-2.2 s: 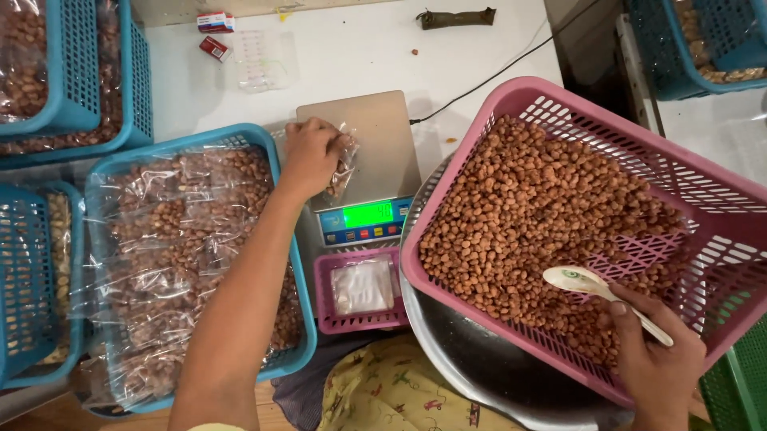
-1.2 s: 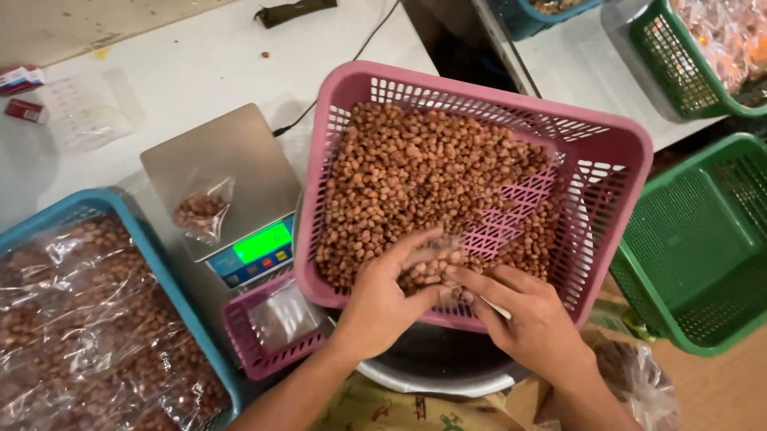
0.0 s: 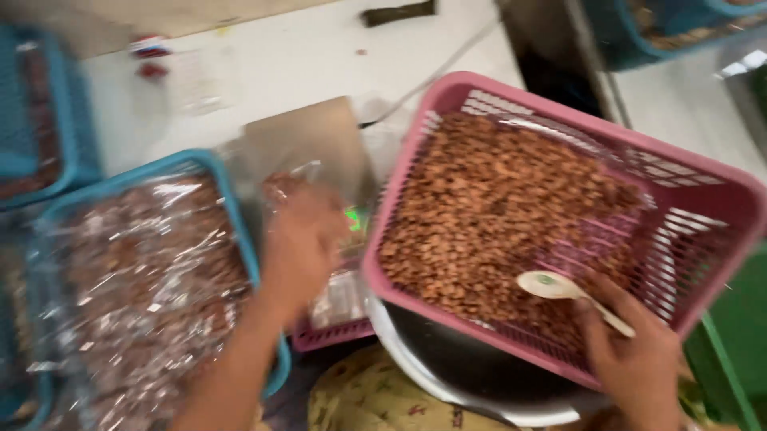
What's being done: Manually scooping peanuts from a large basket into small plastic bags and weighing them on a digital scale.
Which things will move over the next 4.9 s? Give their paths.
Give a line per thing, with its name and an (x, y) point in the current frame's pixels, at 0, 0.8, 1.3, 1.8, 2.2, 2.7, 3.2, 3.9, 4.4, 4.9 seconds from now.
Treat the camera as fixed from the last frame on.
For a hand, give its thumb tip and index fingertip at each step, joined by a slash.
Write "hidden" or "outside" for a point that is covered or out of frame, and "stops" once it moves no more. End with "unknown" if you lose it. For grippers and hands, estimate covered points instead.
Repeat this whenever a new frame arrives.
white plastic spoon: (569, 292) (562, 270) (567, 268) (593, 288) (539, 268) (572, 277) (585, 281) (636, 265) (584, 272) (574, 257)
small clear peanut bag: (330, 227) (118, 259) (121, 250) hidden hidden hidden hidden hidden hidden hidden
small clear peanut bag: (288, 186) (288, 186) (288, 186) (288, 186) (288, 186) (288, 186) (288, 186) (288, 186) (290, 151) (163, 327)
small clear peanut bag: hidden hidden hidden (343, 289) (387, 252) (481, 278) (535, 276) (455, 275) (296, 183) (300, 179)
left hand: (335, 229)/(349, 231) (113, 274)/(146, 257) (248, 312)/(205, 301) (331, 294)/(326, 297) (386, 269)/(373, 252) (469, 258)/(474, 256) (535, 284)/(540, 259) (452, 265)/(471, 264) (314, 149)/(301, 132) (163, 326)/(184, 292)
right hand: (584, 304)/(592, 277) (572, 267)/(581, 251) (588, 269)/(581, 254) (611, 296)/(609, 289) (530, 270)/(519, 259) (593, 275)/(584, 265) (595, 282)/(589, 274) (665, 280)/(662, 269) (604, 277)/(600, 268) (594, 263)/(597, 253)

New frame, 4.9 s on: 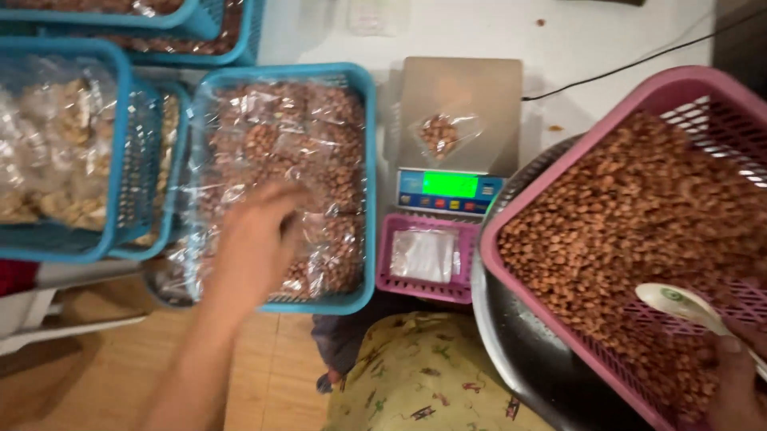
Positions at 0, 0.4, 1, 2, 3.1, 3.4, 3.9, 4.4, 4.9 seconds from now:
white plastic spoon: (699, 315) (696, 308) (660, 317) (743, 347) (755, 331) (690, 318) (645, 302) (636, 300) (740, 319)
small clear peanut bag: (442, 133) (442, 133) (442, 133) (442, 133) (442, 133) (450, 103) (521, 181) (577, 250) (595, 279)
small clear peanut bag: hidden hidden (466, 221) (634, 290) (442, 143) (433, 136) stops
left hand: (296, 220)/(322, 198) (340, 279)/(310, 263) (465, 209)/(437, 239) (636, 273)/(631, 266) (467, 104)/(457, 140) (466, 108)/(462, 99) (524, 211)/(511, 97) (586, 275)/(604, 207) (593, 293)/(626, 249)
right hand: (726, 329)/(728, 321) (725, 323)/(723, 312) (662, 324)/(667, 319) outside/(766, 343) outside (712, 329)/(722, 320) (670, 310)/(660, 308) (652, 312)/(644, 306) (766, 331)/(756, 319)

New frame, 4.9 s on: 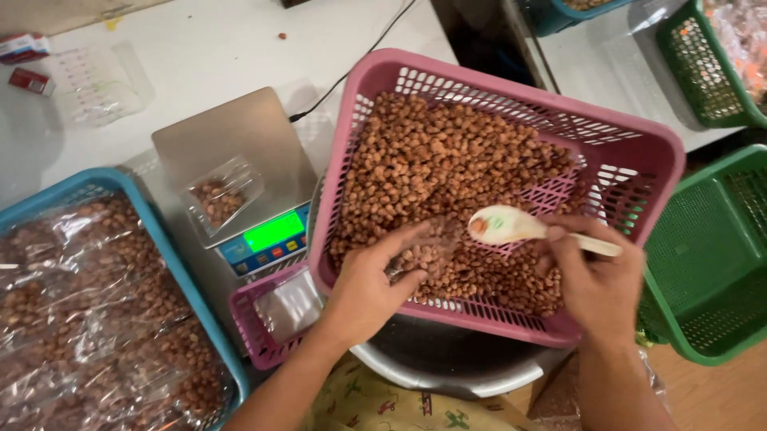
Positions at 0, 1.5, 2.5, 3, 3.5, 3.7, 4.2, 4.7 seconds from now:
white plastic spoon: (533, 230) (463, 254) (498, 234) (524, 218) (499, 197) (513, 194) (517, 208) (517, 231)
small clear peanut bag: (424, 256) hidden (222, 213) stops
small clear peanut bag: (221, 198) (186, 189) (433, 258) (231, 325) outside outside outside hidden
left hand: (424, 274)/(429, 221) (209, 202)/(150, 162) (442, 287)/(438, 220) (235, 338)/(254, 312) outside outside outside (279, 316)/(289, 316)
right hand: (551, 231)/(542, 224) (478, 257)/(474, 247) (519, 249)/(507, 242) (544, 224)/(550, 215) (517, 201)/(519, 189) (528, 195)/(533, 186) (537, 218)/(533, 217) (538, 236)/(535, 228)

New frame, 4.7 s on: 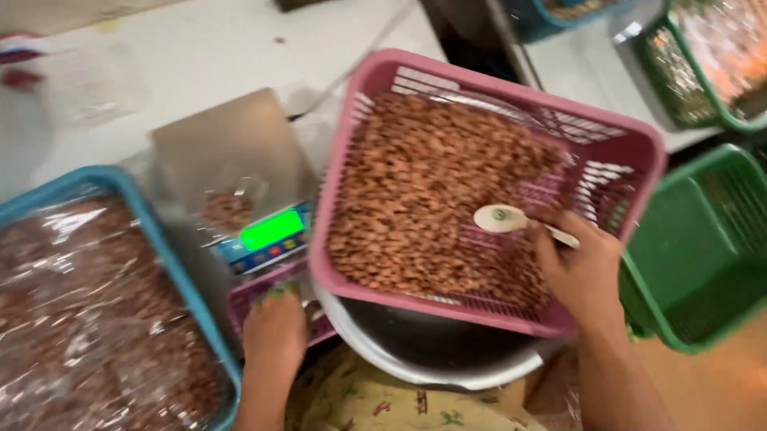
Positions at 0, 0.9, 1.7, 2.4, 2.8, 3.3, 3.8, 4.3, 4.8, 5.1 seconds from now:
white plastic spoon: (519, 221) (536, 257) (509, 251) (524, 240) (585, 222) (491, 253) (486, 259) (530, 229) (567, 223) (548, 223)
small clear peanut bag: (230, 206) (230, 206) (230, 206) (230, 206) (230, 206) (230, 206) (230, 206) (230, 206) (230, 206) (209, 183)
small clear peanut bag: hidden (318, 258) (433, 239) (482, 247) (463, 233) (404, 238) (419, 245) (455, 253) (436, 268) (247, 196)
left hand: (282, 312)/(292, 313) (328, 264)/(321, 277) (420, 235)/(431, 233) (480, 263)/(478, 233) (477, 265)/(478, 234) (418, 266)/(406, 230) (430, 270)/(428, 227) (464, 280)/(456, 223) (436, 258)/(447, 245) (248, 162)/(248, 190)
right hand: (540, 225)/(536, 218) (551, 264)/(540, 259) (526, 248)/(517, 240) (533, 247)/(526, 237) (607, 230)/(599, 220) (504, 251)/(498, 250) (498, 255)/(488, 252) (553, 249)/(540, 244) (591, 233)/(589, 222) (570, 228)/(568, 221)

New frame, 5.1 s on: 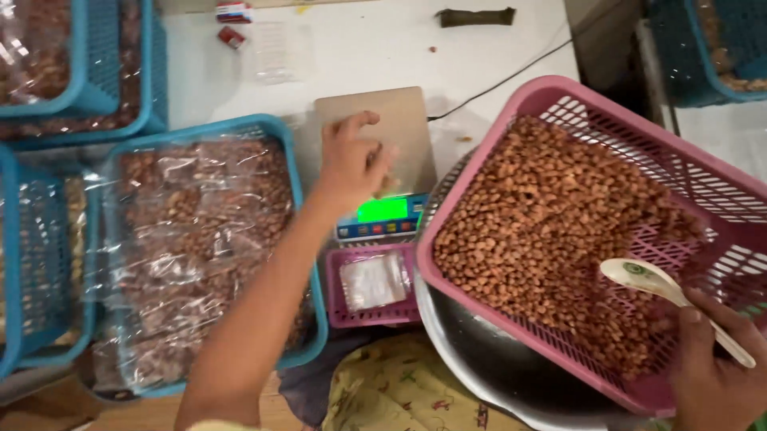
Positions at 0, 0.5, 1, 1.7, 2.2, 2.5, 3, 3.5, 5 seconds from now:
white plastic spoon: (669, 291) (636, 295) (626, 290) (644, 290) (606, 314) (577, 297) (610, 298) (640, 306) (619, 344)
small clear peanut bag: (354, 158) (337, 115) (119, 153) hidden hidden hidden hidden hidden hidden
small clear peanut bag: (381, 177) (360, 180) stops
small clear peanut bag: hidden hidden hidden hidden (392, 266) (436, 237) (523, 282) (580, 289) (557, 302)
left hand: (393, 149)/(382, 172) (337, 106)/(339, 99) (91, 158)/(87, 121) (369, 275)/(365, 268) (382, 226)/(387, 249) (425, 257)/(405, 216) (515, 260)/(519, 257) (571, 286)/(574, 269) (573, 300)/(576, 265)
right hand: (696, 303)/(693, 296) (657, 300)/(656, 289) (649, 294)/(648, 286) (667, 301)/(660, 291) (626, 327)/(612, 314) (570, 295)/(556, 289) (632, 298)/(612, 293) (659, 314)/(651, 302) (600, 335)/(588, 301)

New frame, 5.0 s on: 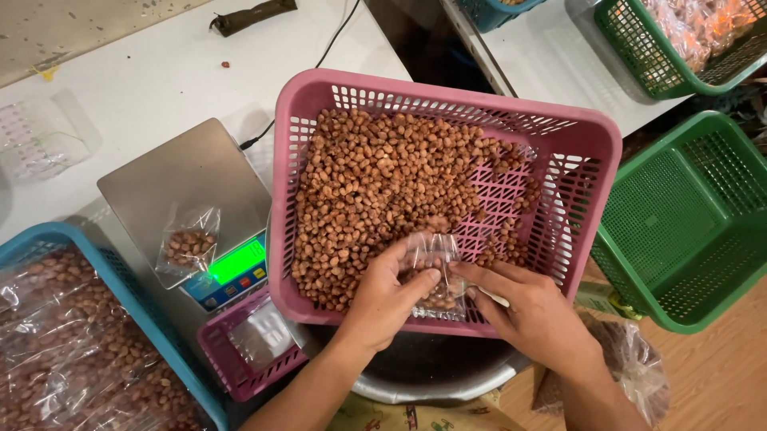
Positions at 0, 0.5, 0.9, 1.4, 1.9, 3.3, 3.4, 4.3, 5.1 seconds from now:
white plastic spoon: (491, 296) (485, 267) (484, 254) (459, 248) (451, 252) (498, 231) (490, 236) (464, 237) (486, 237)
small clear peanut bag: (189, 243) (189, 243) (167, 219) (130, 180) (302, 261) (193, 224) (201, 229) (193, 225) (193, 225)
small clear peanut bag: (434, 275) (426, 285) (187, 232) (175, 241) (175, 241) hidden hidden outside hidden
left hand: (438, 274)/(435, 233) (420, 267)/(430, 252) (173, 192)/(181, 213) (154, 193)/(121, 165) (317, 287)/(272, 210) (191, 191)/(192, 212) (197, 191)/(193, 218) outside (256, 334)/(267, 333)
right hand: (474, 295)/(453, 266) (496, 280)/(488, 250) (499, 260)/(493, 240) (471, 253)/(468, 241) (463, 253)/(456, 245) (522, 235)/(513, 227) (508, 241)/(503, 233) (479, 237)/(475, 226) (504, 241)/(495, 227)

